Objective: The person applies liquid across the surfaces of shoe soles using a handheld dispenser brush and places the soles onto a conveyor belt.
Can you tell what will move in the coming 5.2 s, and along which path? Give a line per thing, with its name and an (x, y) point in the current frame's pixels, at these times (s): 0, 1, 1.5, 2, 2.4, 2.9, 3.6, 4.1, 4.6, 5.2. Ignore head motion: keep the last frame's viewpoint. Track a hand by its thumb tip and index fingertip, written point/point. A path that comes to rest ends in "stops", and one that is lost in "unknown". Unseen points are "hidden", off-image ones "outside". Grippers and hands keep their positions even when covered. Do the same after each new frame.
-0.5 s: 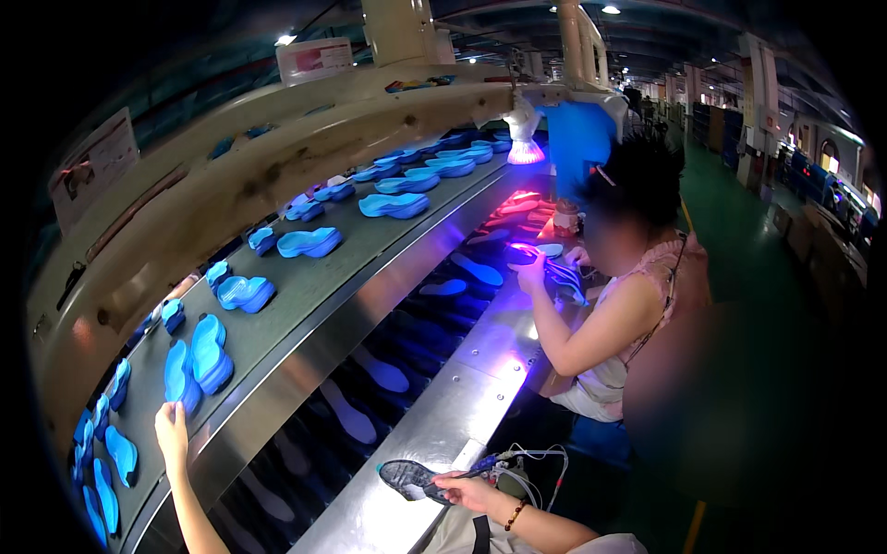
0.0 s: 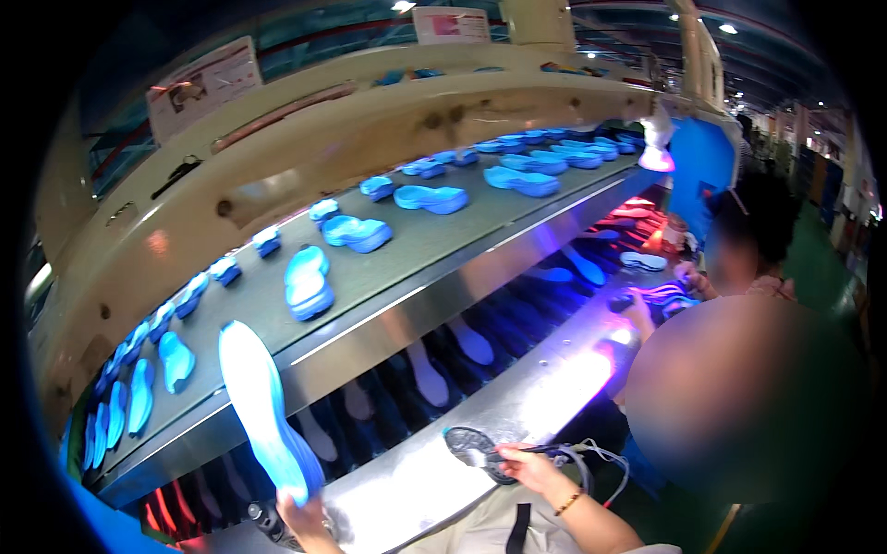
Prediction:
blue shoe sole: (268, 413) (438, 487) (416, 489) (435, 482) (406, 467) (375, 462) (364, 454) (423, 435) (474, 487) (441, 485)
black dispenser brush: (516, 453) (437, 432) (462, 496) (447, 459) (473, 484) (482, 491) (486, 474) (496, 493) (505, 503) (516, 485)
left hand: (288, 487)/(286, 461) (386, 484)/(437, 457) (363, 487)/(417, 464) (379, 476)/(434, 451) (352, 478)/(409, 442) (324, 480)/(374, 436) (309, 469)/(363, 425) (378, 475)/(412, 447) (432, 485)/(457, 487) (380, 482)/(413, 477)
right hand: (505, 451)/(498, 448) (429, 438)/(422, 433) (459, 505)/(448, 498) (442, 470)/(430, 462) (469, 496)/(453, 487) (477, 503)/(463, 494) (488, 487)/(474, 478) (485, 500)/(470, 491) (508, 514)/(493, 514) (514, 491)/(495, 485)

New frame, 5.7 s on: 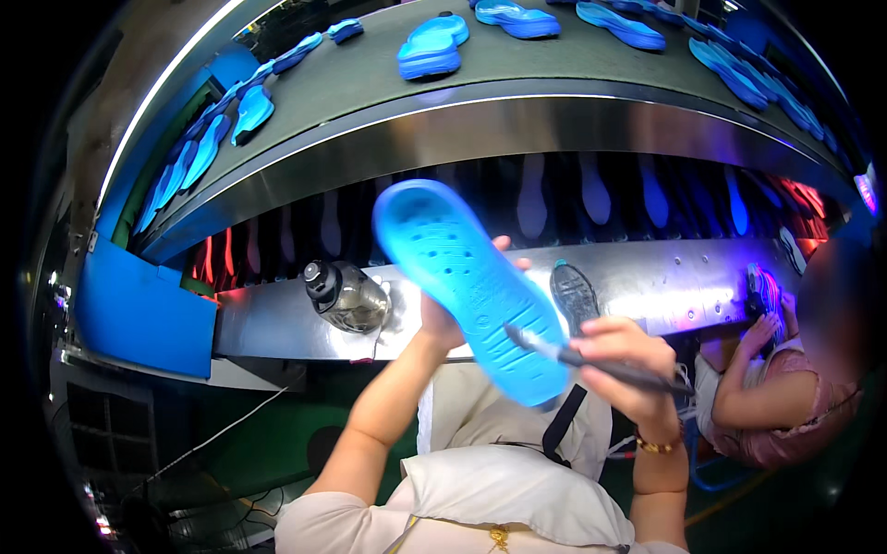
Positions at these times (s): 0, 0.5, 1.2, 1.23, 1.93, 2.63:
blue shoe sole: (475, 291) (476, 303) (466, 275) (466, 270) (519, 232) (559, 237)
black dispenser brush: (596, 363) (561, 412) (599, 350) (595, 354) (587, 355) (571, 416)
left hand: (439, 260)/(517, 249) (406, 257)/(485, 244) (375, 247)/(469, 212) (377, 244)/(472, 210) (457, 277)/(506, 256) (482, 247)/(536, 243)
right hand: (578, 359)/(576, 337) (545, 415)/(538, 404) (584, 363)/(583, 341) (579, 374)/(576, 353) (571, 368)/(570, 347) (562, 414)/(554, 399)

